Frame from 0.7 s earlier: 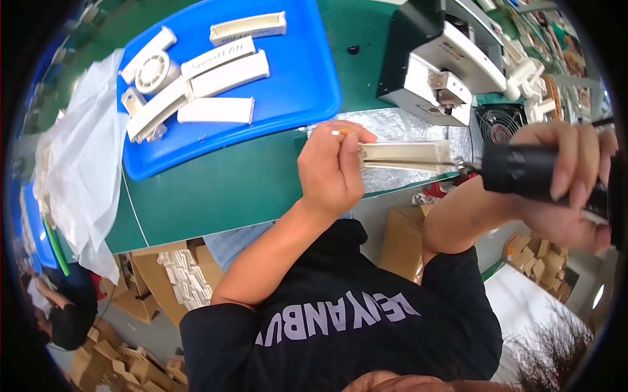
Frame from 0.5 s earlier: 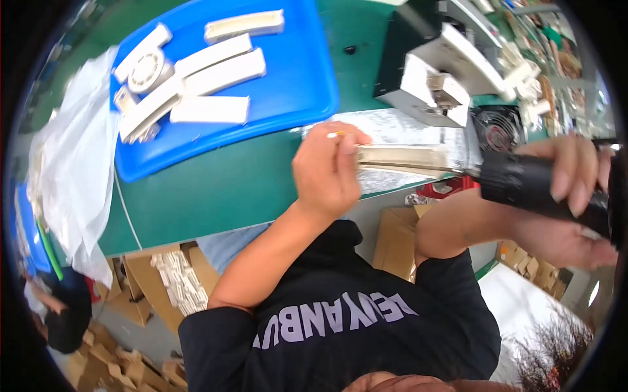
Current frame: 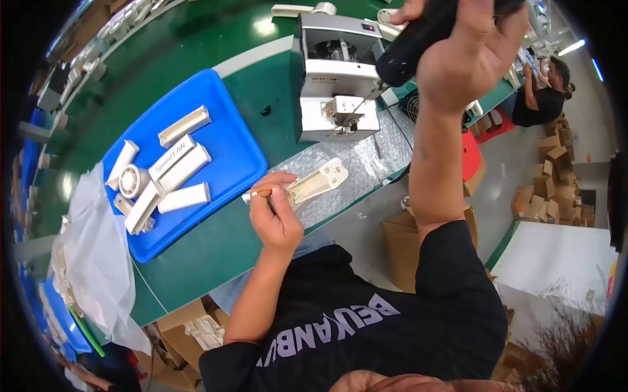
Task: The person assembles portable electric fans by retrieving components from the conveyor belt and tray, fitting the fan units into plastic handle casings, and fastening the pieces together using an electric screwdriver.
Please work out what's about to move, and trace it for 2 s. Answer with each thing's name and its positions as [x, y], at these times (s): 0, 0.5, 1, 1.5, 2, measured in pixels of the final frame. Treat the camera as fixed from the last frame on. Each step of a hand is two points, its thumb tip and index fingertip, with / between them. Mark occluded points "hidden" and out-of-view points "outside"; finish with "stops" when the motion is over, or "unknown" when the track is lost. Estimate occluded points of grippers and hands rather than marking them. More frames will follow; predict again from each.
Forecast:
black electric screwdriver: [420, 41] [429, 130] [428, 149] [406, 149] [508, 78]
right hand: outside [578, 138]/[527, 61] [570, 153]/[501, 64] [557, 163]/[427, 52] [604, 140]/[545, 39]

